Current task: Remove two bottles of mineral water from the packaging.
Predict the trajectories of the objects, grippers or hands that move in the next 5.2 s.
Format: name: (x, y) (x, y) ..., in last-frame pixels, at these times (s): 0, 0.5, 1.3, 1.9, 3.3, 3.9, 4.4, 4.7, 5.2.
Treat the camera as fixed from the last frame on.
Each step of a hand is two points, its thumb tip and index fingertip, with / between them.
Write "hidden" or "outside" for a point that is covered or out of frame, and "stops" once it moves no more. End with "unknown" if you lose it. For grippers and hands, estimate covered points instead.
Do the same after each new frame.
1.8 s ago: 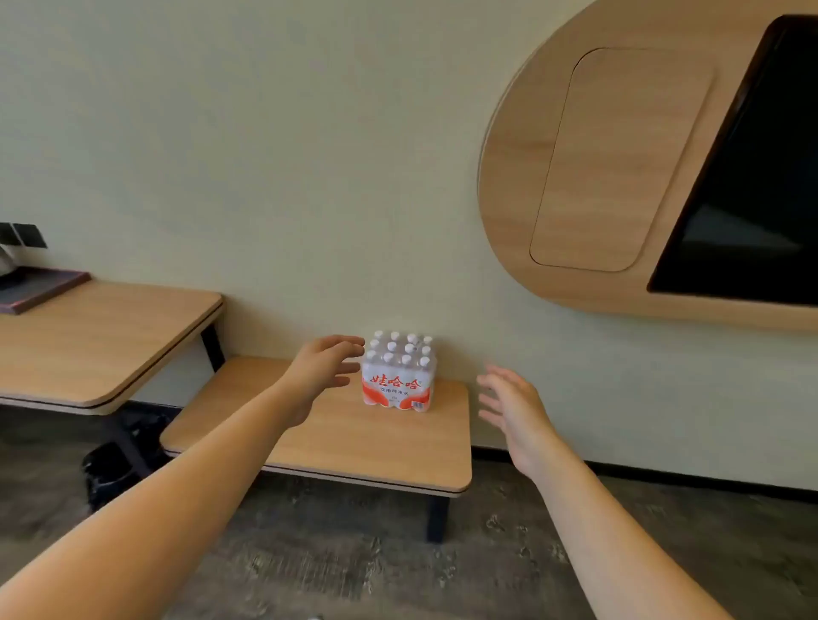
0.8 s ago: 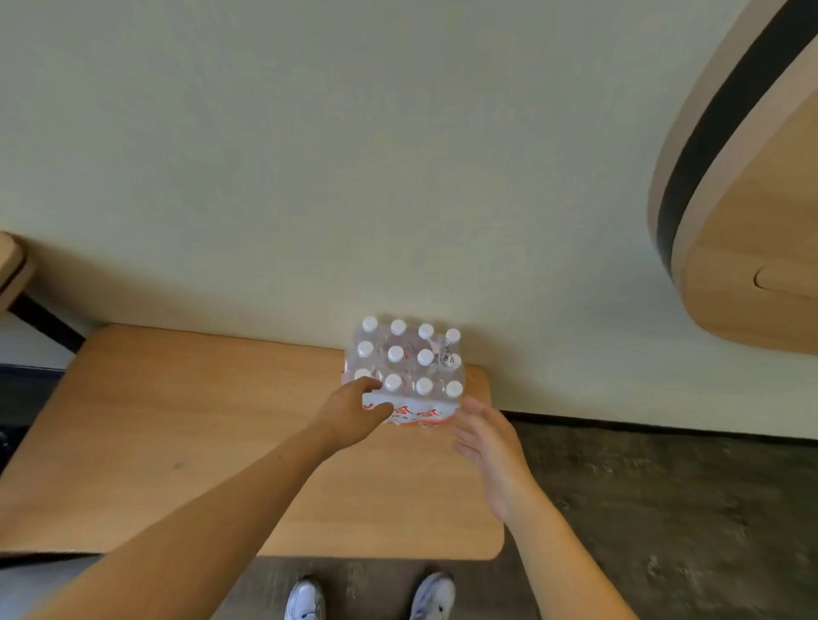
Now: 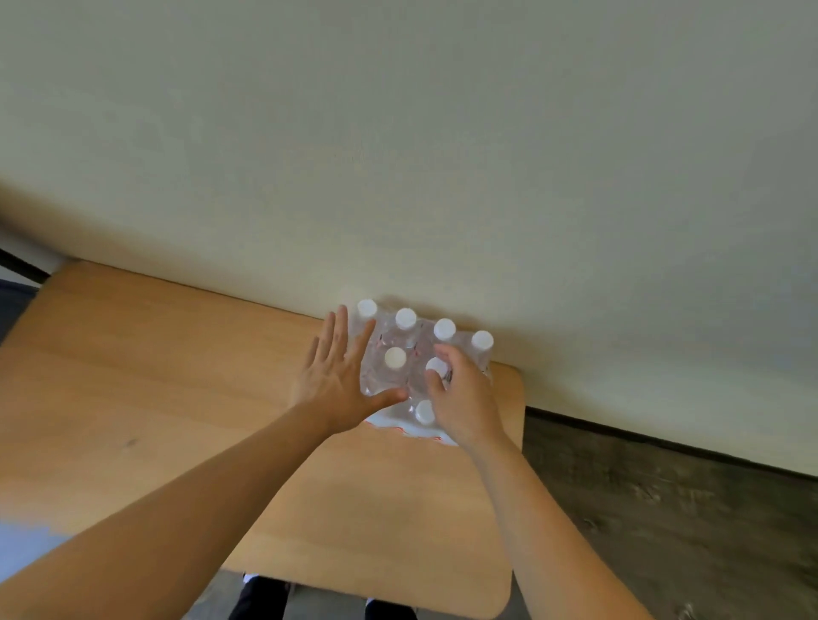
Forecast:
clear water bottle with white cap and red-white label: (435, 373) (434, 373) (423, 355) (398, 350) (290, 410) (309, 394) (300, 403) (292, 393) (310, 400)
clear water bottle with white cap and red-white label: (395, 363) (395, 363) (395, 363) hidden (404, 365) (401, 341) (352, 373) (359, 378) (424, 351)
left hand: (409, 389)/(365, 308) (405, 393)/(371, 314) (405, 390)/(371, 315) (412, 405)/(395, 342) (303, 438)/(294, 390) (329, 425)/(314, 375) (317, 431)/(304, 382) (314, 412)/(297, 372) (335, 421)/(317, 384)
right hand: (432, 367)/(433, 345) (438, 370)/(429, 358) (439, 331)/(444, 317) (420, 285)/(419, 259) (397, 367)/(395, 354) (440, 329)/(442, 308) (364, 371)/(362, 324) (324, 395)/(358, 332) (370, 390)/(382, 351)

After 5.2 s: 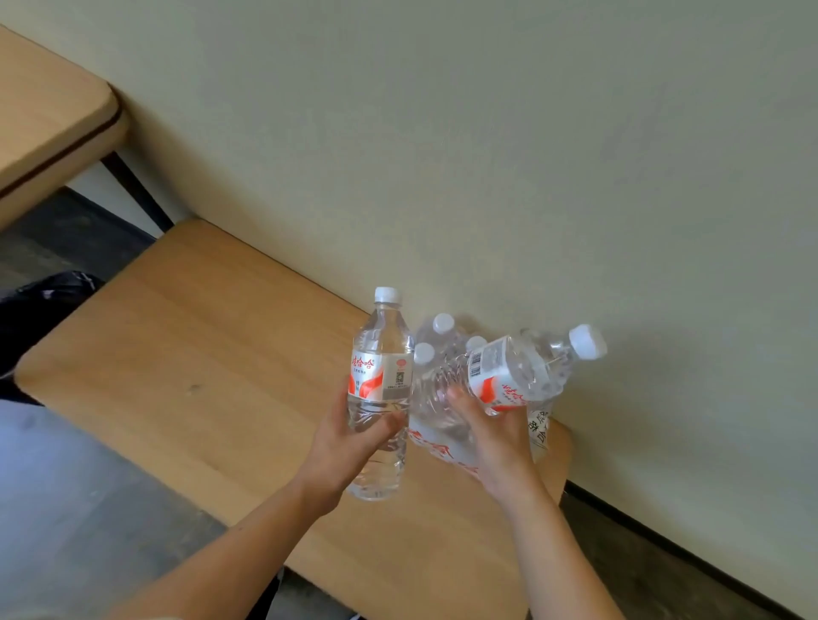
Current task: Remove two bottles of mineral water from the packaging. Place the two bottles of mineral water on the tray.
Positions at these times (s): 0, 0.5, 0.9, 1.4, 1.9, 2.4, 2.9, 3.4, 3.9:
clear water bottle with white cap and red-white label: (380, 391) (383, 389) outside hidden hidden outside outside outside outside
clear water bottle with white cap and red-white label: (501, 376) (513, 404) outside hidden hidden outside outside outside outside
left hand: (404, 416)/(391, 378) (425, 418)/(402, 367) outside unknown
right hand: (444, 397)/(458, 364) (478, 457)/(479, 358) outside/(120, 355) unknown

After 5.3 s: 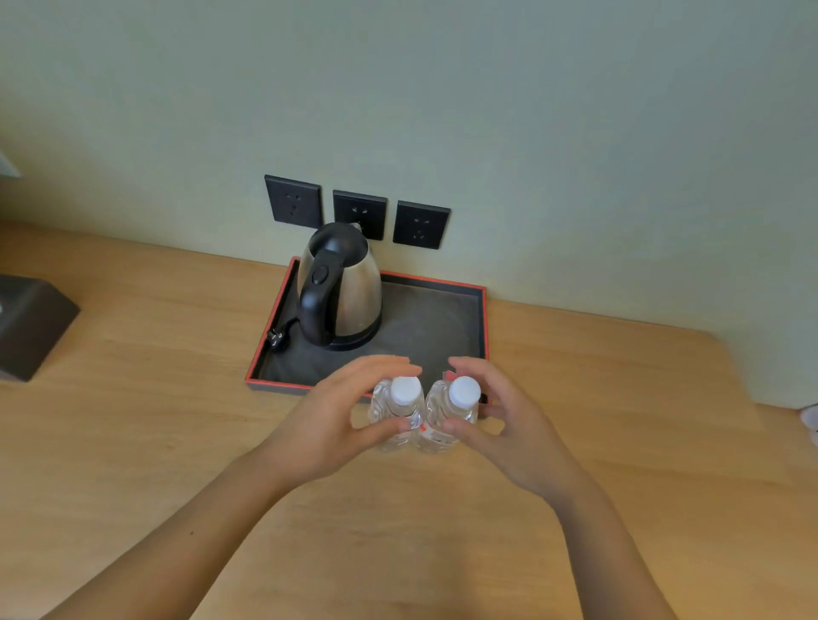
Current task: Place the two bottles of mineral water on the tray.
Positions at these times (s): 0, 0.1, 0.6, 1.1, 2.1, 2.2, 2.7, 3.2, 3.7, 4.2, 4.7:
clear water bottle with white cap and red-white label: (396, 412) (398, 417) (396, 433) (395, 442) (394, 444) (396, 443) (396, 423) (405, 407) (424, 276) (429, 270) (430, 271)
clear water bottle with white cap and red-white label: (447, 412) (446, 415) (445, 432) (445, 440) (445, 443) (445, 442) (449, 427) (460, 391) (466, 277) stops
left hand: (414, 425)/(419, 366) (417, 414)/(434, 373) (401, 405)/(429, 384) (406, 407)/(427, 383) (431, 412)/(412, 380) (427, 424)/(413, 369) (402, 468)/(392, 397) (392, 459)/(406, 418) (433, 306)/(427, 254) (431, 303)/(420, 263) (425, 302)/(419, 265)
right hand: (444, 421)/(450, 361) (446, 416)/(438, 366) (455, 406)/(443, 388) (454, 403)/(441, 385) (427, 413)/(456, 392) (427, 423)/(455, 385) (412, 459)/(435, 399) (430, 429)/(432, 391) (434, 309)/(457, 269) (439, 299)/(462, 262) (439, 299)/(463, 267)

